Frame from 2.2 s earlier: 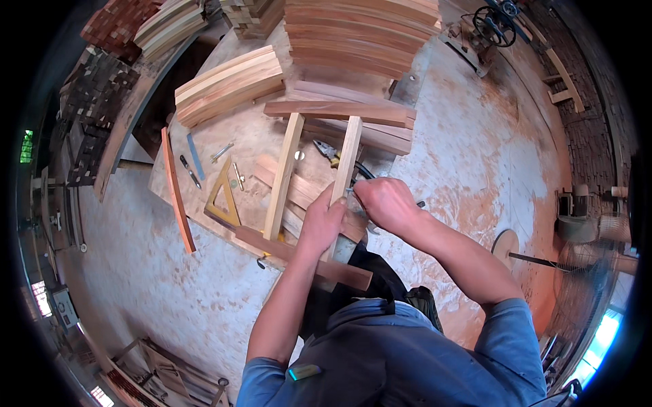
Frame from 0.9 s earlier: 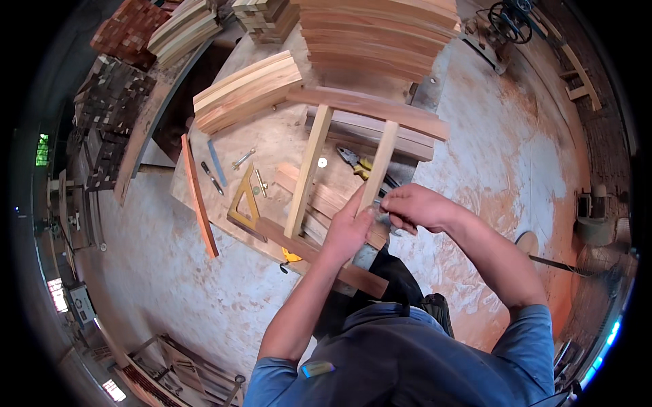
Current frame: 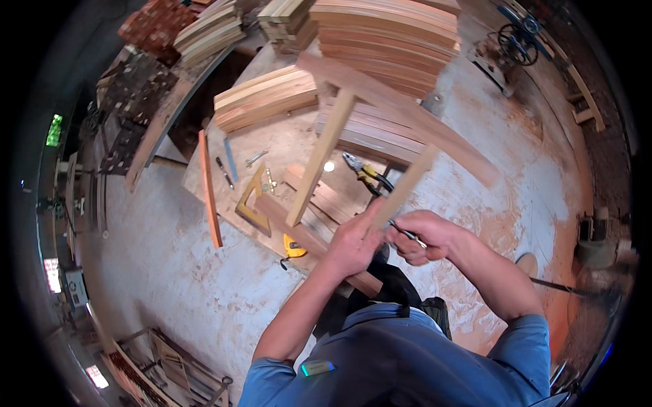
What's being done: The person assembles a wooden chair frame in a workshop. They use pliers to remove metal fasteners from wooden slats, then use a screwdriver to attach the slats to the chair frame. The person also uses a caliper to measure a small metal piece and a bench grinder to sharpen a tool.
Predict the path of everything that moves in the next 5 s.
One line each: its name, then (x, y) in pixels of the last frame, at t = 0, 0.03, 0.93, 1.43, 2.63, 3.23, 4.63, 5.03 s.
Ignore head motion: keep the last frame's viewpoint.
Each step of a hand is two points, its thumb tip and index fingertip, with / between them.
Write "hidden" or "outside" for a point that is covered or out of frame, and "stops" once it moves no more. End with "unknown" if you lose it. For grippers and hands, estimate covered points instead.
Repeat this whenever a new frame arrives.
wooden chair frame with two pale crossbars: (359, 178) (363, 178) (365, 180) (355, 190) (351, 189) (350, 186) (354, 189) (355, 189)
small metal drill bit: (406, 233) (405, 234) (402, 218) (397, 210) (392, 208) (390, 204) stops
left hand: (378, 231)/(380, 200) (380, 232)/(382, 202) (391, 221)/(387, 189) (388, 214)/(383, 193) (382, 215)/(378, 193) (379, 213)/(377, 190) (378, 207)/(381, 189) (378, 206)/(381, 189)
right hand: (394, 221)/(392, 239) (396, 224)/(394, 242) (405, 217)/(408, 230) (400, 208)/(400, 215) (394, 212)/(402, 211) (396, 207)/(403, 209) stops

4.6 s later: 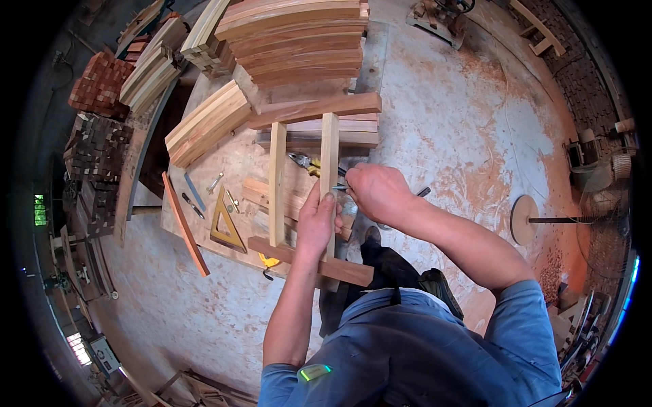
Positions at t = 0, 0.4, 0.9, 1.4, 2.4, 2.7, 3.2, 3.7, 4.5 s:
wooden chair frame with two pale crossbars: (303, 186) (303, 186) (303, 183) (307, 181) (303, 174) (292, 170) (286, 170) (318, 177) (321, 174)
small metal drill bit: (342, 188) (343, 188) (346, 186) (343, 185) (368, 176) (378, 188) (389, 189) (416, 198) (298, 232)
left hand: (330, 196)/(330, 178) (331, 196)/(331, 178) (331, 194)/(328, 175) (333, 193)/(331, 175) (311, 186)/(318, 181) (289, 182)/(294, 179) (285, 182)/(288, 178) (344, 194)/(336, 188) (184, 229)/(188, 228)
right hand: (351, 190)/(359, 188) (350, 188)/(362, 191) (353, 188)/(362, 188) (356, 188)/(361, 186) (374, 182)/(381, 185) (385, 192)/(388, 199) (397, 195)/(396, 204) (420, 205)/(418, 210) (301, 237)/(304, 237)

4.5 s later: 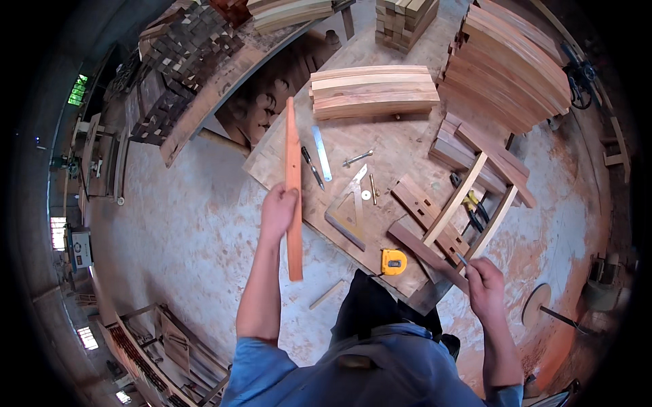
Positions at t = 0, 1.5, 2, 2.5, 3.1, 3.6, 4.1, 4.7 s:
reddish curved wooden slat: (293, 188) (468, 262) (476, 271) (459, 265) (449, 254) (441, 261) (427, 246) (431, 254)
small metal drill bit: (464, 260) (461, 273) (463, 278) (463, 268) (457, 269) (444, 257) (435, 241) (429, 256)
left hand: (292, 191)/(294, 191) (423, 297)/(440, 276) (427, 308)/(446, 286) (427, 300)/(440, 269) (412, 282)/(431, 257) (423, 289)/(435, 245) (419, 272)/(424, 233) (409, 282)/(421, 248)
right hand: (468, 268)/(466, 268) (463, 268)/(462, 285) (466, 278)/(463, 287) (464, 275)/(469, 275) (460, 267)/(461, 286) (444, 267)/(450, 269) (440, 247)/(446, 247) (431, 263)/(432, 259)

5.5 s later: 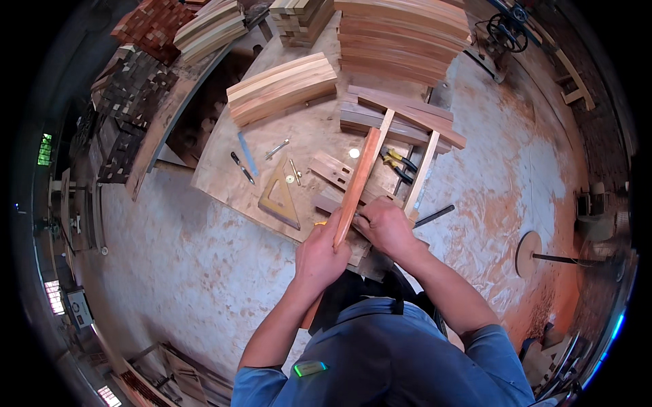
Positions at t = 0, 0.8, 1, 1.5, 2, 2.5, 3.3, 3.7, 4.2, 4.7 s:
reddish curved wooden slat: (347, 215) (342, 213) (337, 215) (329, 213) (334, 214) (336, 212) (327, 211) (325, 211) (325, 210) (326, 204)
small metal drill bit: (358, 215) (354, 213) (348, 217) (343, 212) (345, 214) (346, 214) (340, 209) (337, 210) (337, 213) (341, 202)
left hand: (342, 245)/(339, 209) (338, 239)/(336, 201) (332, 242)/(333, 204) (328, 239)/(326, 203) (334, 240)/(331, 205) (330, 240)/(329, 205) (330, 236)/(323, 205) (324, 236)/(320, 204) (321, 237)/(318, 202) (321, 228)/(322, 196)
right hand: (358, 219)/(362, 218) (354, 216)/(359, 215) (351, 218)/(359, 222) (344, 215)/(351, 211) (350, 219)/(356, 218) (348, 220)/(355, 223) (342, 213)/(350, 213) (341, 214)/(348, 214) (340, 216)/(347, 221) (341, 208)/(347, 212)

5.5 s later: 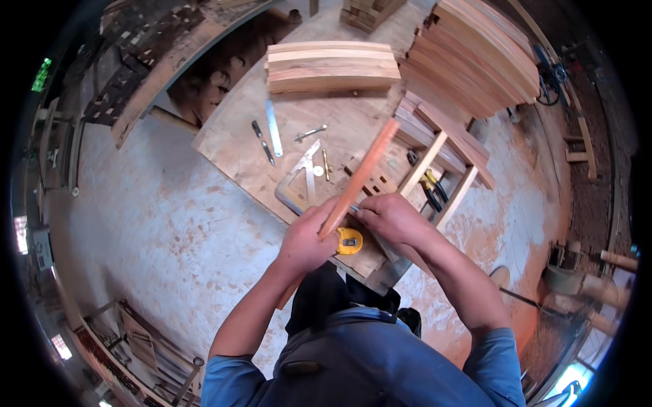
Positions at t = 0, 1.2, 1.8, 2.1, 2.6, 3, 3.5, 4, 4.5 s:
reddish curved wooden slat: (340, 208) (327, 190) (322, 187) (315, 179) (317, 183) (312, 187) (251, 171) (252, 161) (255, 172)
small metal drill bit: (356, 209) (339, 192) (332, 192) (327, 187) (334, 192) (327, 192) (357, 152) (371, 147) (374, 156)
left hand: (334, 233)/(337, 196) (321, 219)/(319, 189) (317, 215)/(320, 196) (305, 202)/(311, 175) (311, 210)/(314, 187) (308, 212)/(309, 189) (263, 178)/(257, 177) (263, 157)/(241, 153) (249, 305)/(248, 306)
right hand: (359, 213)/(367, 217) (347, 200)/(352, 201) (340, 204)/(344, 203) (334, 198)/(335, 204) (335, 196)/(340, 198) (331, 198)/(341, 198) (362, 162)/(363, 166) (377, 152)/(382, 149) (386, 238)/(386, 234)

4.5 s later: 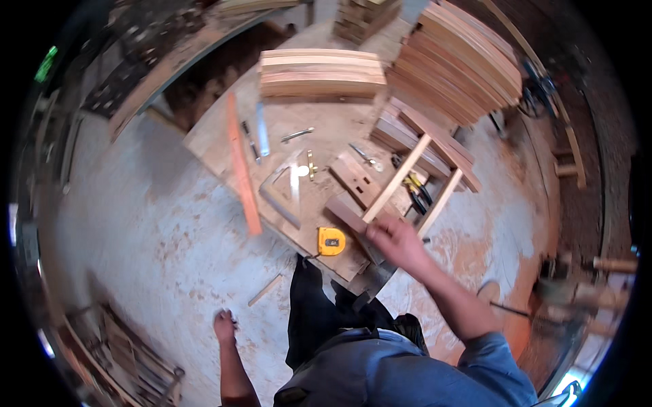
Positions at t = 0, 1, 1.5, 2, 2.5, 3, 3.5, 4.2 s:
small metal drill bit: (362, 155) (364, 146) (285, 349) outside outside outside outside outside
left hand: (229, 311)/(229, 311) (289, 406)/(291, 403) (277, 388)/(269, 383) outside outside outside outside outside
right hand: (372, 236)/(372, 233) (374, 149)/(376, 146) (288, 161)/(289, 161) outside outside outside outside outside

